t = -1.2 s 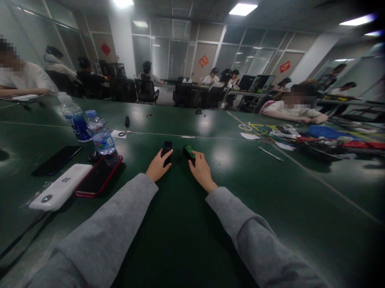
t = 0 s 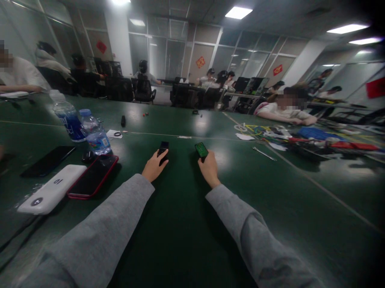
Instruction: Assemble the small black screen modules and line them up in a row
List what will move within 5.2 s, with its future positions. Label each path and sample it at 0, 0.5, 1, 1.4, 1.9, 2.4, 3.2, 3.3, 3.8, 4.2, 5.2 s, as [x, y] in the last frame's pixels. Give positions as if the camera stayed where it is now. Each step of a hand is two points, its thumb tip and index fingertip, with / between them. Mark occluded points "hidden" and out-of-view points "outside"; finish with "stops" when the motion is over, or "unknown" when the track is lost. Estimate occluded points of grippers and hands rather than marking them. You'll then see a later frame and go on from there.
black module casing with screen window: [200, 153] [198, 151] [194, 153] [190, 152] [188, 153] [194, 150] [181, 153] stops
left hand: [168, 161]/[168, 149] [167, 160]/[168, 150] [167, 161]/[168, 150] [167, 161]/[167, 149] [168, 161]/[168, 149] [169, 160]/[168, 148] [160, 159]/[160, 150] [161, 159]/[161, 150] [165, 161]/[165, 151] stops
right hand: [202, 159]/[206, 150] [200, 154]/[205, 149] [196, 158]/[200, 149] [193, 161]/[190, 151] [190, 160]/[192, 149] [196, 157]/[198, 148] [178, 160]/[182, 150] stops

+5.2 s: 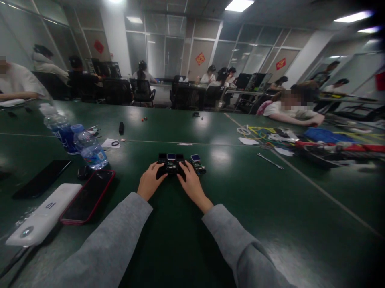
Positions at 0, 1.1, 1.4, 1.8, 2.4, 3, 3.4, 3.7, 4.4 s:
green circuit board with small screen: [197, 163] [196, 163] [189, 163] stops
left hand: [165, 174]/[164, 164] [153, 163]/[154, 160] [157, 165]/[158, 161] stops
right hand: [180, 175]/[180, 163] [202, 164]/[201, 158] [193, 166]/[193, 157] [192, 167]/[192, 157] [192, 166]/[193, 156] [188, 168]/[192, 156] [188, 168]/[193, 156] [186, 170]/[193, 157] [189, 167]/[194, 155]

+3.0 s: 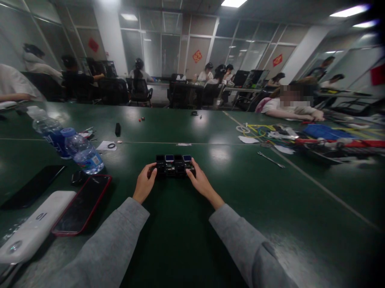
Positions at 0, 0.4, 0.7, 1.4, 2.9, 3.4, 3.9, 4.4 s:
green circuit board with small screen: [188, 165] [188, 165] [188, 164] [188, 164] [190, 164] [218, 182] hidden hidden
right hand: [188, 170]/[192, 158] [187, 170]/[192, 158] [185, 172]/[192, 158] [188, 170]/[193, 156] [192, 169]/[192, 159] [221, 192]/[222, 178] unknown

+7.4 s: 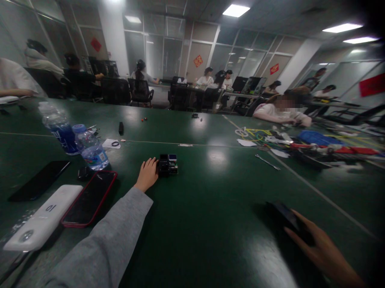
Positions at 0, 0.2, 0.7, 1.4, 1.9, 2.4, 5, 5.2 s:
black module casing with screen window: [163, 165] [163, 165] [163, 165] [163, 165] [163, 165] [163, 165] [280, 213] [217, 192]
black module casing with screen window: [291, 221] [211, 205] [162, 222] stops
green circuit board with small screen: [173, 164] [173, 164] [173, 164] [200, 176] [246, 200] [367, 260] hidden hidden
right hand: [287, 228]/[288, 211] [215, 214]/[211, 192] [178, 183]/[177, 168] [202, 184]/[203, 174] unknown

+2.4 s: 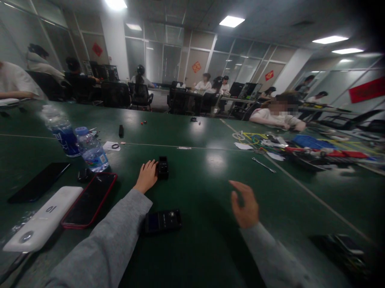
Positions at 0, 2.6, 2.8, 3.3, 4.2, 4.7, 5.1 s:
black module casing with screen window: [163, 167] [275, 213] [214, 194] [162, 200] [190, 163] [186, 167] [183, 169]
black module casing with screen window: [163, 222] [163, 222] [163, 222] [163, 222] [182, 164] [179, 168] [175, 168]
left hand: [154, 173]/[158, 163] [161, 171]/[163, 165] [161, 171]/[163, 165] [161, 171]/[164, 165] [161, 171]/[163, 165] [174, 173]/[172, 161] [179, 181]/[174, 161]
right hand: [236, 195]/[234, 184] [265, 218]/[263, 202] [219, 203]/[215, 189] [167, 236]/[161, 195] [181, 169]/[191, 160] [185, 173]/[187, 164] [191, 170]/[187, 164]

